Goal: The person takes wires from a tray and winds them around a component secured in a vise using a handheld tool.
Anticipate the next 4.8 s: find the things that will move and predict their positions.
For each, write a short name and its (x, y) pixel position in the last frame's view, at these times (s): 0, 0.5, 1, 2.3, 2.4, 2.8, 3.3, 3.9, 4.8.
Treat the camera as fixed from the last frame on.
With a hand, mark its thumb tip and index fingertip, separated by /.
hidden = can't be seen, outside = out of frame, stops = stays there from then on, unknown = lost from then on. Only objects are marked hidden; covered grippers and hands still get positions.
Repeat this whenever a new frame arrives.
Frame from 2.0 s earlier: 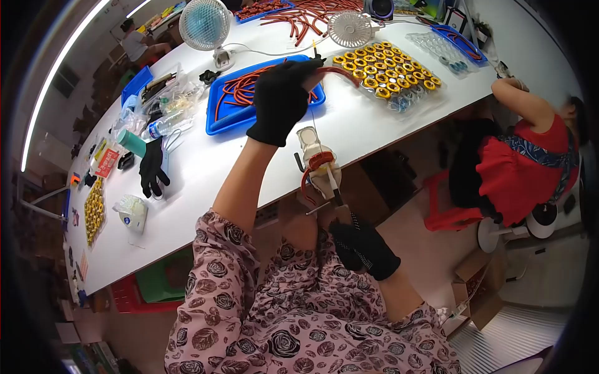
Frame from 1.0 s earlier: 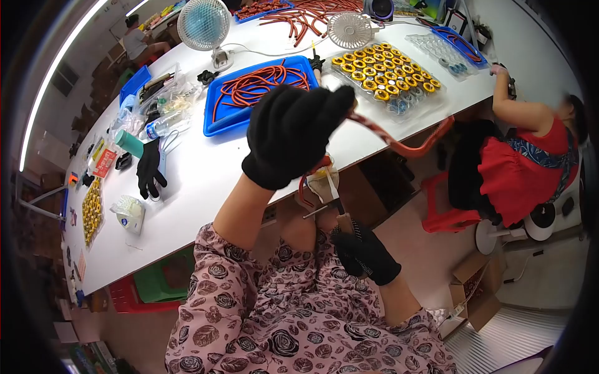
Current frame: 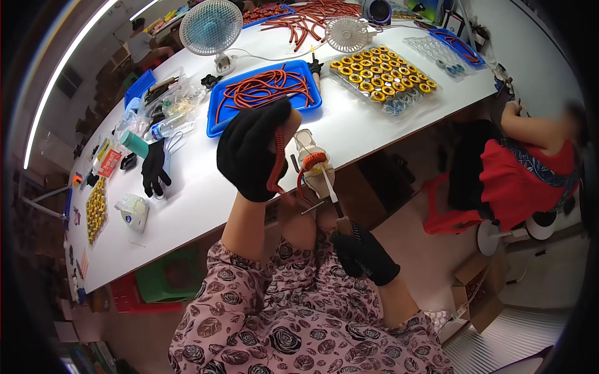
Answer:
wooden-handled hook tool: (340, 214) (348, 220) (341, 216) (372, 281) (372, 284) (360, 221) (344, 222) (350, 222) (328, 193)
red wire bundle: (280, 150) (281, 80) (303, 83) (351, 217) (367, 246) (327, 88) (318, 69) (369, 95) (295, 112)
left hand: (287, 119)/(280, 102) (275, 75)/(270, 68) (306, 92)/(305, 95) (328, 212)/(346, 189) (328, 215)/(348, 199) (328, 97)/(331, 79) (313, 86)/(311, 77) (359, 101)/(366, 91) (305, 117)/(306, 116)
right hand: (339, 236)/(339, 237) (346, 243)/(347, 244) (339, 241)/(336, 237) (371, 301)/(366, 296) (371, 303)/(367, 299) (352, 248)/(359, 231) (341, 244)/(340, 242) (347, 248)/(344, 242) (329, 216)/(331, 224)

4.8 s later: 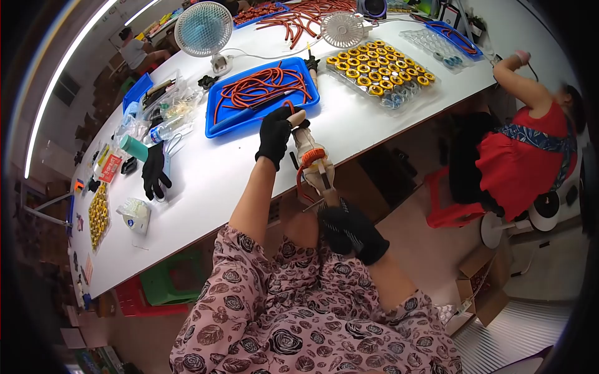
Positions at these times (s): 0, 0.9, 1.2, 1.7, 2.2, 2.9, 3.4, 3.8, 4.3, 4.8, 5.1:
wooden-handled hook tool: (328, 189) (389, 215) (334, 211) (336, 214) (328, 187) (414, 276) (344, 250) (343, 255) (343, 263) (390, 284) (405, 242)
red wire bundle: (292, 108) (300, 83) (304, 94) (311, 88) (294, 108) (316, 157) (304, 182) (308, 196) (322, 231) (356, 238) (364, 84)
left hand: (302, 113)/(303, 113) (316, 96)/(323, 84) (306, 102)/(306, 101) (303, 87)/(299, 76) (304, 114)/(306, 113) (339, 197)/(344, 180) (317, 213)/(315, 200) (316, 232)/(312, 222) (319, 242)/(318, 230) (343, 226)/(366, 214) (378, 115)/(378, 97)
right hand: (329, 212)/(332, 220) (371, 246)/(375, 237) (332, 238)/(333, 243) (336, 240)/(334, 244) (326, 214)/(329, 217) (406, 295)/(402, 294) (340, 275)/(339, 269) (337, 280)/(347, 258) (342, 286)/(354, 266) (372, 310)/(380, 291) (387, 263)/(392, 256)

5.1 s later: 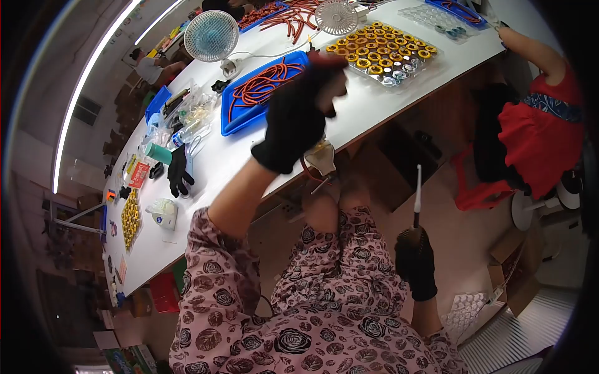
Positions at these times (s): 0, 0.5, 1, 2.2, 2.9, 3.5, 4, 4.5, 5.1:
wooden-handled hook tool: (416, 221) (367, 212) (329, 179) (323, 175) (338, 218) (416, 263) (413, 233) (352, 220) (346, 214)
red wire bundle: (323, 60) (234, 13) (282, 81) (287, 89) (295, 99) (308, 143) (375, 93) (311, 41) (346, 38)
left hand: (341, 85)/(342, 69) (268, 16)/(272, 9) (288, 82)/(295, 82) (292, 93)/(297, 94) (304, 113)/(306, 103) (338, 196)/(347, 190) (350, 99)/(369, 85) (298, 52)/(295, 42) (332, 46)/(330, 34)
right hand: (398, 243)/(403, 235) (364, 241)/(368, 225) (324, 205)/(335, 184) (316, 202)/(327, 188) (333, 252)/(342, 238) (409, 289)/(415, 281) (404, 261)/(410, 253) (353, 258)/(359, 235) (347, 246)/(357, 227)

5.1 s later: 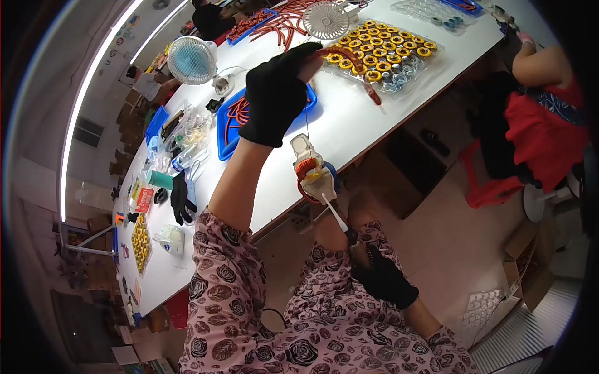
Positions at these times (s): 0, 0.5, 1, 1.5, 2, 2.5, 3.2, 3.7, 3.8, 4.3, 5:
wooden-handled hook tool: (352, 238) (328, 215) (325, 217) (349, 242) (354, 245) (350, 253) (379, 288) (392, 289) (394, 287) (387, 287) (385, 275)
red wire bundle: (332, 51) (281, 111) (283, 117) (302, 139) (312, 148) (345, 210) (383, 274) (283, 321) (284, 289) (254, 208) (276, 195)
left hand: (317, 63)/(314, 48) (284, 120)/(287, 120) (285, 131)/(287, 130) (290, 187)/(296, 166) (293, 132)/(295, 114) (389, 148)/(384, 142) (261, 151)/(263, 134) (333, 262)/(332, 247) (351, 268)/(349, 253) (350, 277)/(352, 268) (253, 236)/(249, 233)
right hand: (354, 273)/(364, 250) (325, 252)/(330, 236) (322, 253)/(334, 233) (351, 277)/(361, 256) (353, 289)/(364, 262) (349, 285)/(361, 259) (380, 317)/(386, 299) (388, 317)/(392, 307) (388, 316)/(392, 307) (386, 305)/(380, 307) (379, 296)/(380, 295)

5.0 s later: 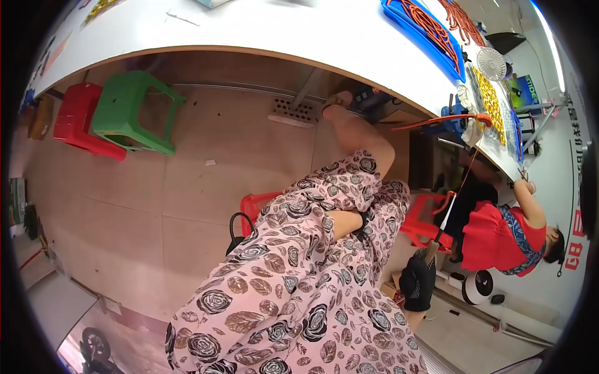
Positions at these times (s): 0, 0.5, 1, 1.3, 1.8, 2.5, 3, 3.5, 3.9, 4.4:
wooden-handled hook tool: (437, 237) (438, 234) (460, 237) (443, 260) (352, 134) (350, 129) (362, 109) (368, 126) (367, 116) (361, 125)
red wire bundle: (477, 120) (504, 141) (528, 197) (537, 169) (532, 154) stops
left hand: (370, 91)/(353, 79) (379, 120)/(367, 112) (413, 142)/(424, 133) (370, 88)/(400, 63) (363, 79)/(392, 57) (286, 143)/(282, 134) (288, 179)/(278, 166) unknown
right hand: (413, 251)/(410, 250) (419, 251)/(419, 249) (441, 239)/(448, 237) (418, 250)/(419, 242) (356, 153)/(351, 148) (353, 128)/(354, 132) (363, 114)/(367, 113) (364, 130)/(367, 131) (361, 122)/(364, 122) (357, 133)/(359, 133)

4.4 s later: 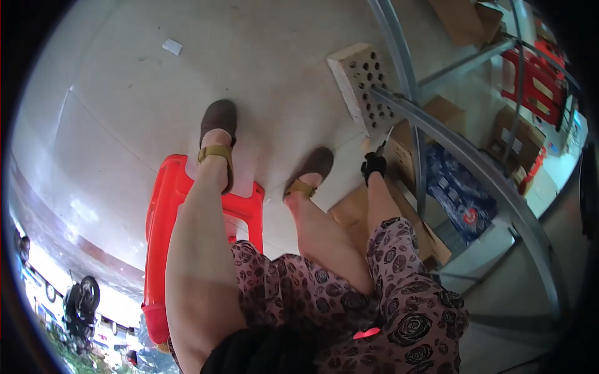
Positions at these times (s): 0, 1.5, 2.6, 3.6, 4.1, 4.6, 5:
wooden-handled hook tool: (381, 149) outside (342, 301) (300, 265) (323, 262) (347, 259) (366, 256)
right hand: (367, 152)/(370, 154) outside (308, 323)/(310, 307) (281, 284)/(286, 261) (274, 243)/(271, 229) (298, 251)/(292, 239) (354, 272)/(356, 260)

